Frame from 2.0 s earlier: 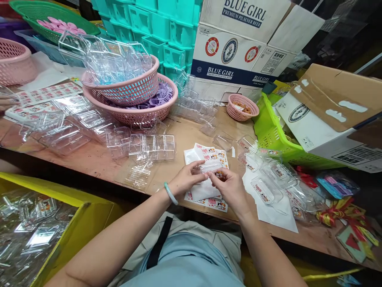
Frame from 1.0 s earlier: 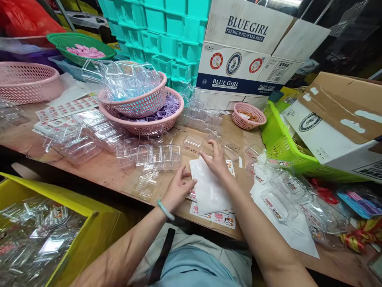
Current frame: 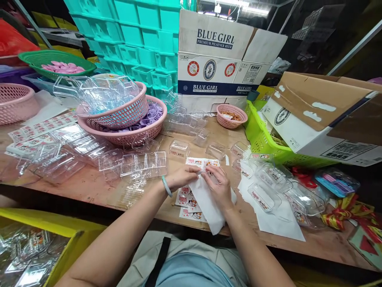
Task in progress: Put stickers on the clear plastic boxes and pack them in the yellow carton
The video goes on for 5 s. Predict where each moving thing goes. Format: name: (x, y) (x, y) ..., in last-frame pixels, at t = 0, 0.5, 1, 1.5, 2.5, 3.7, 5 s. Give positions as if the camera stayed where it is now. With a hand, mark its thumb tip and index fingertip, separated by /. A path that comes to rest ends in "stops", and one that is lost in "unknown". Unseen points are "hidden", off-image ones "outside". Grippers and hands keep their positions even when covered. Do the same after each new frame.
clear plastic box: (215, 151) (215, 151) (215, 151) (208, 171) (199, 183) (186, 140) (165, 144)
white sticker backing sheet: (210, 199) (207, 199) (204, 200) (204, 200) (204, 200) (204, 200) (199, 195)
cartoon cat sticker: hidden (234, 161) (227, 155) (210, 153) (206, 183) hidden hidden
left hand: (201, 179)/(206, 180) (202, 169)/(203, 160) (205, 169)/(206, 167) (200, 173)/(203, 157) (190, 179)/(193, 174) (180, 179)/(178, 168) (195, 181)/(197, 168)
right hand: (204, 174)/(203, 167) (235, 164)/(232, 160) (219, 152)/(218, 151) (213, 185)/(206, 152) (202, 182)/(203, 186) (185, 142)/(190, 135) (194, 186)/(196, 168)

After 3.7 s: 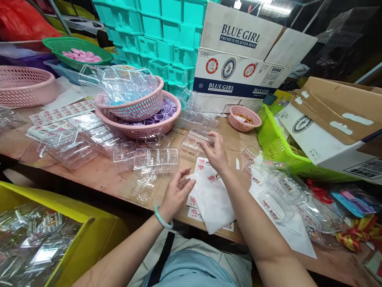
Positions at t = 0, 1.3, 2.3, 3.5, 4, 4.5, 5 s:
clear plastic box: (199, 140) (177, 142) stops
clear plastic box: (213, 141) (213, 141) (213, 141) (213, 136) (220, 143) (203, 177) (202, 192)
white sticker backing sheet: (214, 199) (210, 198) (223, 202) stops
cartoon cat sticker: hidden hidden (231, 177) hidden (251, 132) (240, 154) (226, 181)
left hand: (195, 180)/(192, 169) (211, 184)/(211, 170) (231, 179)/(228, 163) (220, 180)/(221, 164) (223, 152)/(221, 134) (203, 162)/(209, 164) (210, 183)/(213, 180)
right hand: (202, 143)/(206, 135) (208, 188)/(211, 170) (234, 183)/(231, 179) (211, 144)/(230, 124) (228, 157)/(251, 130) (223, 151)/(244, 133) (226, 183)/(225, 182)

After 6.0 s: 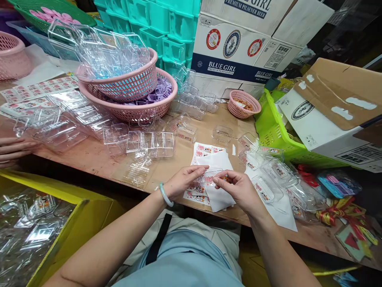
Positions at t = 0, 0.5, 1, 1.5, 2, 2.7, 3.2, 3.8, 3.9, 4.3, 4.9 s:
clear plastic box: (211, 177) (211, 174) (208, 115) (196, 122) stops
white sticker backing sheet: (218, 185) (218, 185) (218, 185) (220, 180) (216, 178) (253, 195) (264, 191) (264, 184) (268, 188) stops
sheet of cartoon stickers: (208, 159) (208, 159) (208, 159) (208, 159) (208, 159) (208, 159) (208, 159) (208, 159) (208, 159) (219, 173) (220, 170)
left hand: (207, 168)/(211, 168) (215, 178)/(211, 165) (188, 161)/(189, 153) (208, 168)/(203, 155) (221, 165)/(217, 161) (256, 186)/(256, 183) (267, 176)/(261, 173) (208, 181)/(205, 164) (209, 178)/(205, 164) (196, 177)/(191, 192) (210, 184)/(205, 188)
right hand: (213, 177)/(213, 180) (217, 174)/(232, 161) (208, 124)/(219, 116) (212, 141)/(213, 134) (246, 172)/(241, 175) (286, 193)/(302, 177) (285, 204)/(295, 190) (258, 195)/(257, 182) (234, 194)/(238, 179) (209, 191)/(203, 187) (209, 190)/(211, 184)

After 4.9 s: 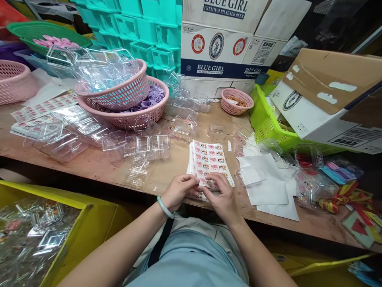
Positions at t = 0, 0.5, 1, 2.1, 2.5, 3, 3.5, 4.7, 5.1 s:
clear plastic box: (217, 130) (217, 130) (217, 130) (201, 151) (202, 170) stops
cartoon cat sticker: hidden hidden (216, 172) (233, 142) (218, 163) (211, 168) stops
left hand: (203, 179)/(199, 184) (211, 180)/(207, 186) (213, 166)/(213, 169) (206, 156)/(198, 138) (193, 163)/(199, 160) stops
right hand: (203, 185)/(205, 179) (224, 178)/(220, 179) (214, 177)/(219, 161) (224, 153)/(226, 144) (214, 164)/(214, 169) (205, 169)/(211, 177) (204, 167)/(209, 175) (210, 170)/(210, 171) (208, 171)/(209, 170)

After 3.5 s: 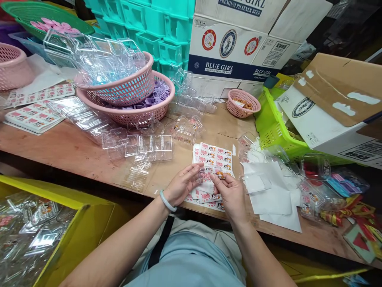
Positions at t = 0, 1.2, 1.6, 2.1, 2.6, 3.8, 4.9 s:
clear plastic box: (208, 174) (211, 174) (210, 175) (210, 174) (211, 178) (209, 174) (220, 134)
cartoon cat sticker: (217, 175) (218, 176) (218, 177) (217, 177) (215, 182) (217, 177) hidden
left hand: (200, 166)/(204, 164) (200, 168)/(204, 167) (200, 169)/(204, 167) (201, 168)/(205, 167) (201, 168)/(204, 167) (201, 168)/(204, 167) (196, 162)/(192, 157)
right hand: (211, 174)/(215, 183) (217, 178)/(216, 178) (215, 178)/(215, 177) (214, 178)/(213, 179) (215, 188)/(215, 190) (213, 177)/(212, 177) (218, 133)/(228, 125)

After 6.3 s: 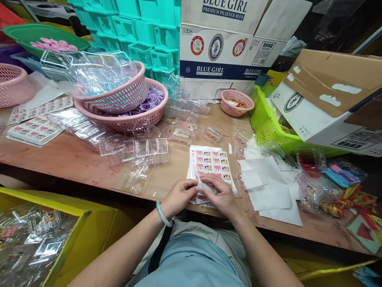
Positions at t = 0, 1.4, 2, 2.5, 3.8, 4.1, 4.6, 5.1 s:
clear plastic box: (201, 107) (201, 107) (209, 102) (210, 152) (195, 175) (194, 175) (198, 177) (238, 123)
left hand: (202, 188)/(204, 191) (200, 160)/(202, 156) (200, 146)/(207, 129) (210, 161)/(204, 142) (187, 176)/(194, 168) (187, 176)/(194, 168) (195, 182)/(194, 168) (210, 166)/(210, 144)
right hand: (202, 186)/(200, 180) (199, 118)/(209, 98) (203, 112)/(221, 86) (213, 167)/(229, 131) (196, 175)/(199, 180) (195, 175)/(198, 180) (198, 178)/(216, 152) (233, 128)/(246, 117)

